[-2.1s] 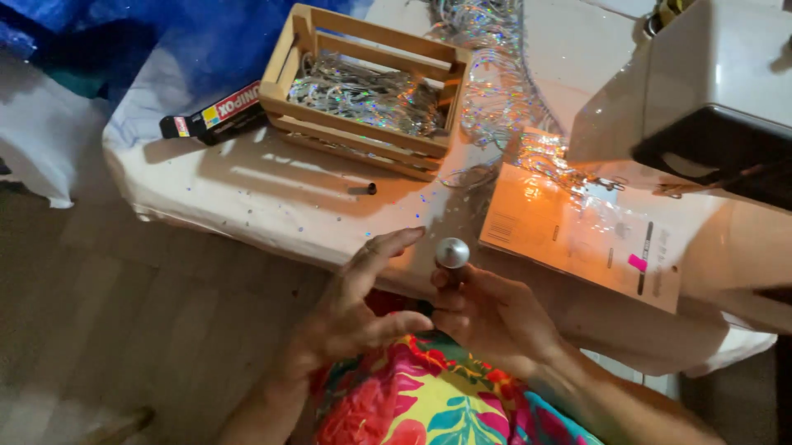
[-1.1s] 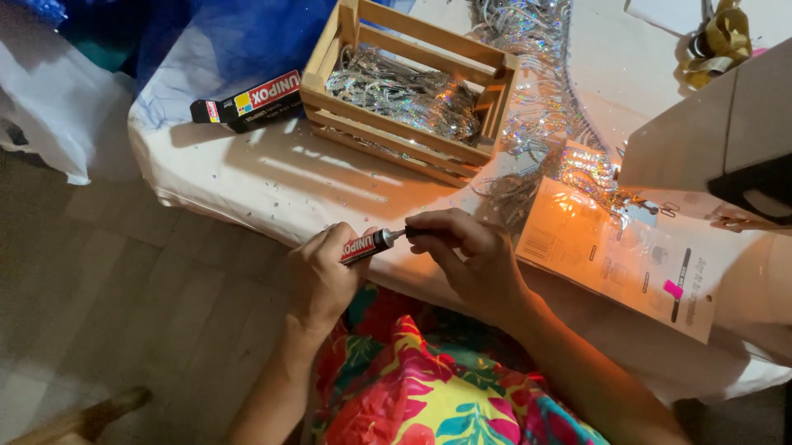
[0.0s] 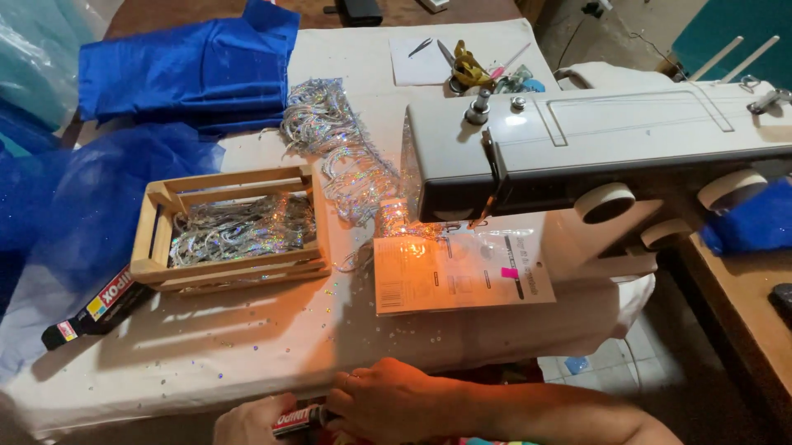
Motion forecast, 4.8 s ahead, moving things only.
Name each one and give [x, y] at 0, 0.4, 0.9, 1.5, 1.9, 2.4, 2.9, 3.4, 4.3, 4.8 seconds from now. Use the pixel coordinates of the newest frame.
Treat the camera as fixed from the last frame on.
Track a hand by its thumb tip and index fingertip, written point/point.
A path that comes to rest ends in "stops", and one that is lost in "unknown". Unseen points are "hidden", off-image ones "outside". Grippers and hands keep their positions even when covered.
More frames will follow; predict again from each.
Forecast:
Unipox glue tube: [296, 420] [301, 407] [283, 395] [169, 318] stops
small black glue cap: [330, 414] [340, 405] [324, 385] [188, 290] stops
left hand: [316, 422]/[285, 429] [302, 370]/[281, 400] [285, 359]/[258, 389] [198, 319]/[160, 323] [425, 361]/[419, 350] [478, 345]/[481, 329] [474, 341]/[482, 324] [469, 345]/[476, 326] [471, 343]/[470, 339] [473, 348]/[474, 342]
right hand: [329, 426]/[347, 406] [331, 388]/[364, 412] [336, 404]/[366, 426] [494, 360]/[496, 346] [476, 351]/[471, 345] [483, 357]/[476, 350] [479, 364]/[473, 354] [479, 379]/[475, 376] [470, 368]/[475, 364] [483, 372]/[488, 369]

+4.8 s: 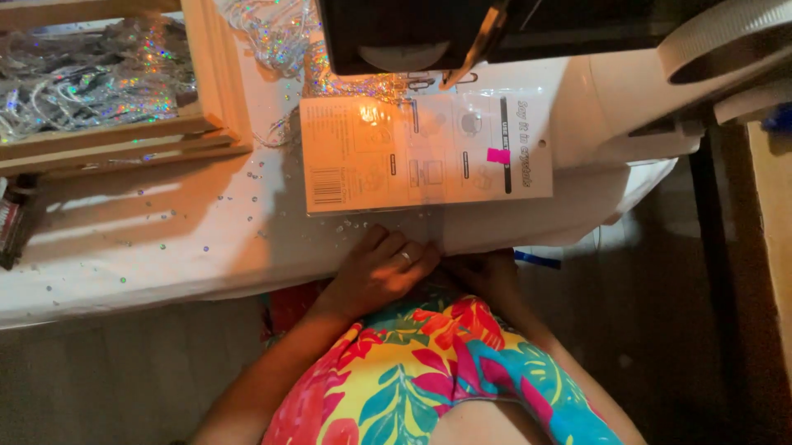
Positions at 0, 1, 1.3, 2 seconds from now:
left hand: [432, 258]/[435, 250] [446, 260]/[447, 258] [461, 265]/[453, 255] [446, 263]/[446, 252]
right hand: [446, 268]/[453, 262] [456, 271]/[454, 276] [547, 274]/[544, 278] [745, 269]/[762, 248]

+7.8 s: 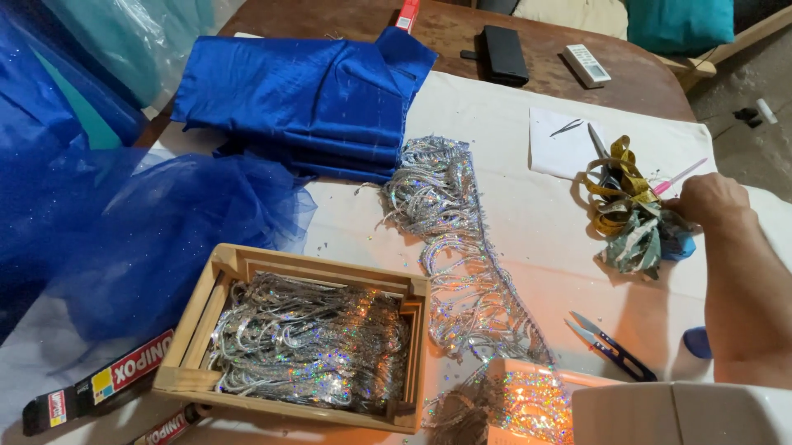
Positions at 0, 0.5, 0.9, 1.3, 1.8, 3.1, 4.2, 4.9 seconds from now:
right hand: [658, 201]/[693, 211] [665, 204]/[697, 212] [666, 207]/[699, 208] [686, 198]/[687, 197] [674, 204]/[680, 207] [720, 196]/[715, 185] outside outside

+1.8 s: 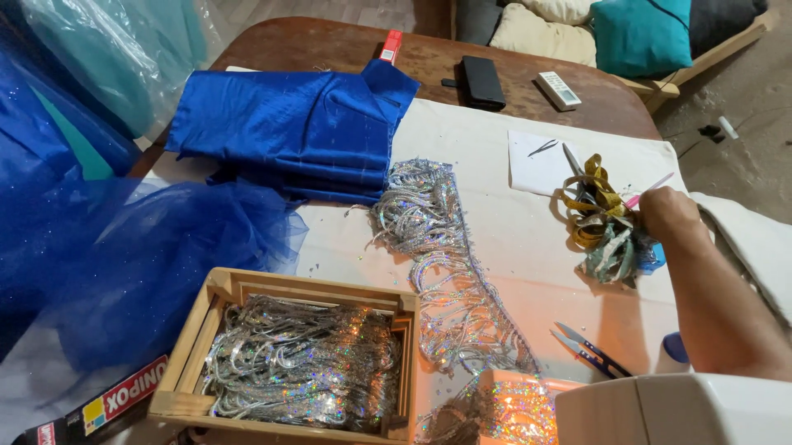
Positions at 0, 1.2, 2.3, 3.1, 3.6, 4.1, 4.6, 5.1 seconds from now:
left hand: [301, 311]/[294, 320] outside outside outside outside outside outside outside
right hand: [650, 219]/[655, 222] [688, 211]/[682, 201] outside outside outside outside outside outside

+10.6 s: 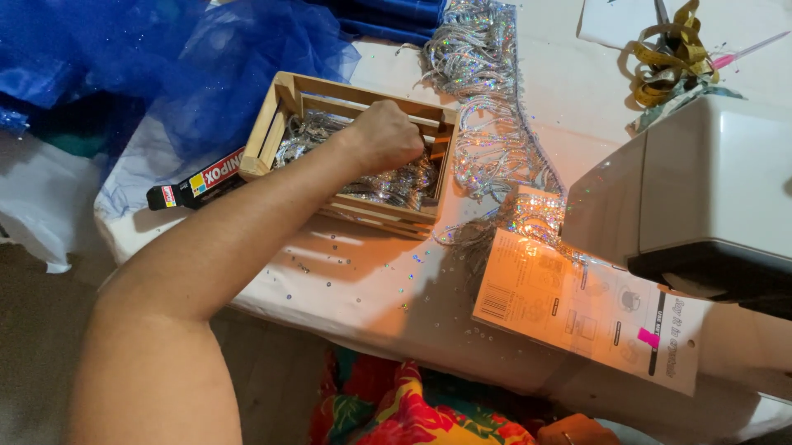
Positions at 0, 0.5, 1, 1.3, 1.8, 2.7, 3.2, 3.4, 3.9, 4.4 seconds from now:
short silver sequin strand: hidden [412, 148] [380, 114] [376, 123] [539, 364] [575, 365] [547, 264] [547, 255] [566, 250] [564, 249]
left hand: [408, 140]/[401, 153] [401, 139]/[398, 145] [367, 125]/[365, 117] [367, 141]/[352, 143] [523, 378]/[513, 385] [541, 365]/[532, 369] [490, 244]/[496, 248] [491, 238]/[503, 236] [567, 290]/[571, 271] [569, 291]/[574, 269]

